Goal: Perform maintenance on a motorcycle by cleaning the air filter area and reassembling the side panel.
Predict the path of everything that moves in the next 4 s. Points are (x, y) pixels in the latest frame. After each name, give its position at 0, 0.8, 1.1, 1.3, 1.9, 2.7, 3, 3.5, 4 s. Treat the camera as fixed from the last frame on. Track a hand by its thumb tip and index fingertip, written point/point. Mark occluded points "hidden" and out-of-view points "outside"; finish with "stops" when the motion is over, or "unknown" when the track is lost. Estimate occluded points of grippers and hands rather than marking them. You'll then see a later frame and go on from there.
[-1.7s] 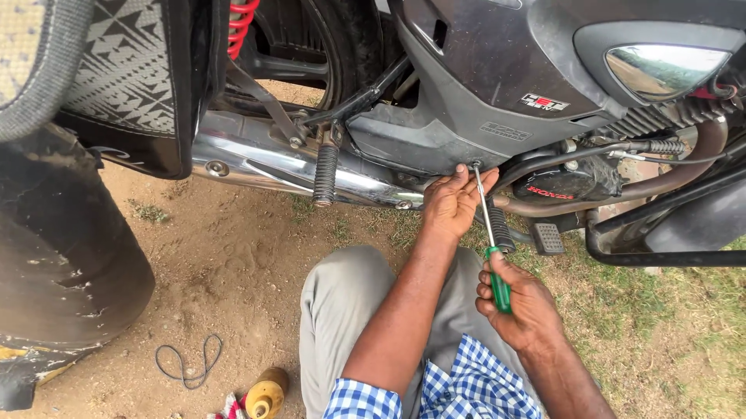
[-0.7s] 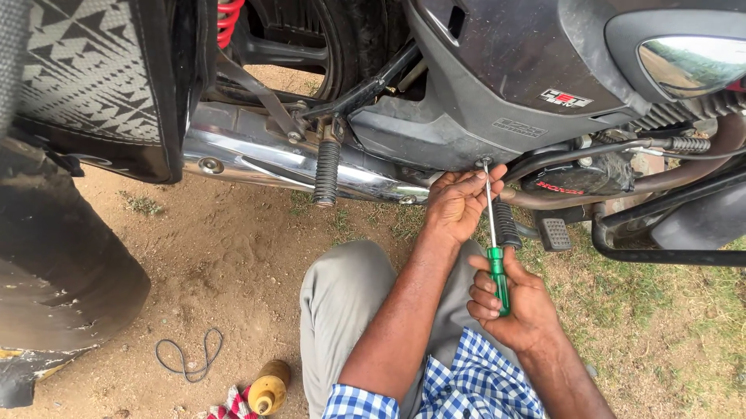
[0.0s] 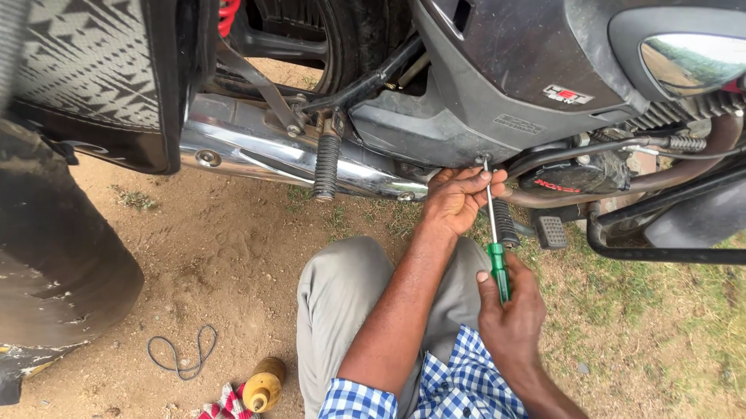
green-handled screwdriver: (495, 242) (502, 236) (507, 236) (506, 236) (501, 237) (478, 242) (489, 244) (503, 241) (497, 234)
right hand: (505, 260)/(486, 264) (520, 265)/(497, 264) (513, 267)/(515, 256) (526, 268)/(511, 268) (508, 269)/(520, 253) (482, 282)/(508, 254) (477, 279)/(498, 255) (504, 274)/(510, 260) (496, 268)/(515, 242)

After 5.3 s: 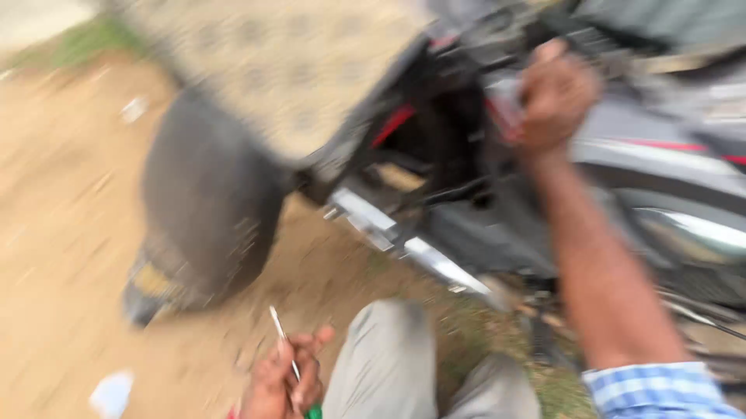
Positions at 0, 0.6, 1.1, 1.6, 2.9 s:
green-handled screwdriver: (296, 372) outside (438, 328) (463, 344) (586, 318)
yellow oil bottle: (325, 292) (325, 292) (325, 292) (325, 292) (603, 293)
red and white striped rag: (294, 305) (294, 305) (294, 305) (294, 305) (554, 280)
thin black rubber loop: (255, 317) (255, 317) (255, 317) (267, 338) hidden
left hand: (282, 353)/(309, 348) outside (249, 371)/(248, 352) (246, 365)/(248, 359) (491, 324)/(482, 294)
right hand: (546, 67)/(516, 109) (333, 345)/(331, 318) (421, 364)/(425, 348) (445, 367)/(448, 360) (598, 317)/(610, 300)

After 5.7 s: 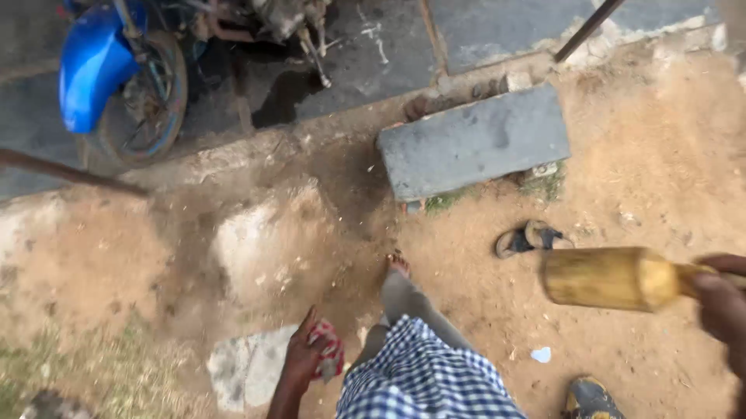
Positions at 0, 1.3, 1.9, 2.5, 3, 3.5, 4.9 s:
green-handled screwdriver: hidden outside outside outside outside (466, 33) (414, 68)
yellow oil bottle: hidden outside outside (705, 87) outside (444, 52) (401, 75)
red and white striped rag: (326, 349) (496, 258) (435, 281) (426, 335) (512, 302) (567, 293) hidden
left hand: (335, 341)/(323, 311) (502, 259)/(499, 246) (438, 259)/(428, 254) (435, 300)/(430, 302) (496, 295)/(494, 301) (541, 282)/(539, 291) unknown

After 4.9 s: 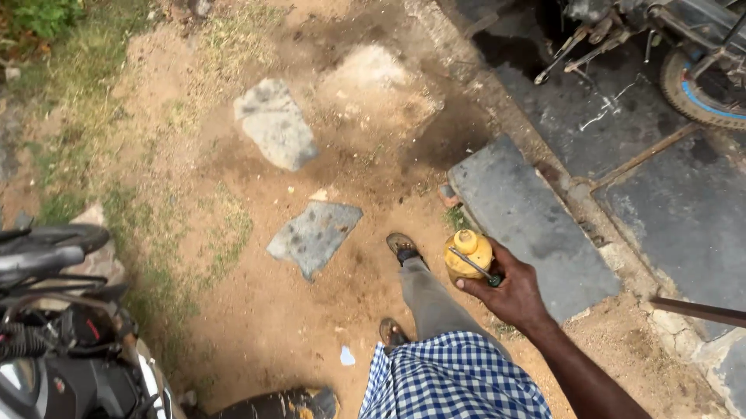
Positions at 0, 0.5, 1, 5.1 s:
green-handled screwdriver: (481, 271) (501, 165) (458, 9) hidden
yellow oil bottle: (467, 256) (489, 155) (445, 7) hidden
right hand: (460, 283)/(479, 236) (490, 181)/(507, 137) (443, 24)/outside outside

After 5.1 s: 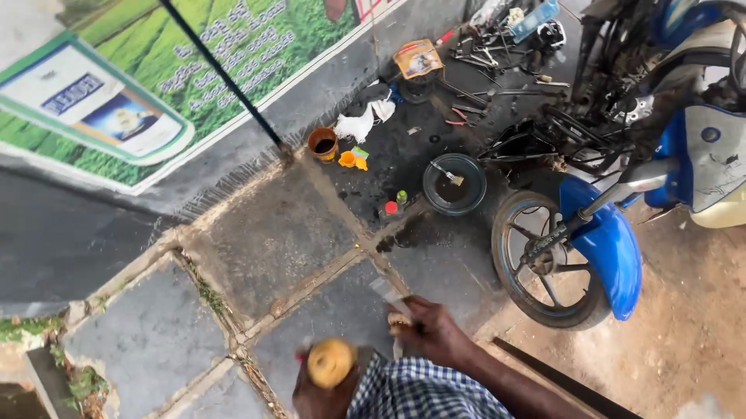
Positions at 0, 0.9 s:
right hand: (398, 328)/(389, 308) outside

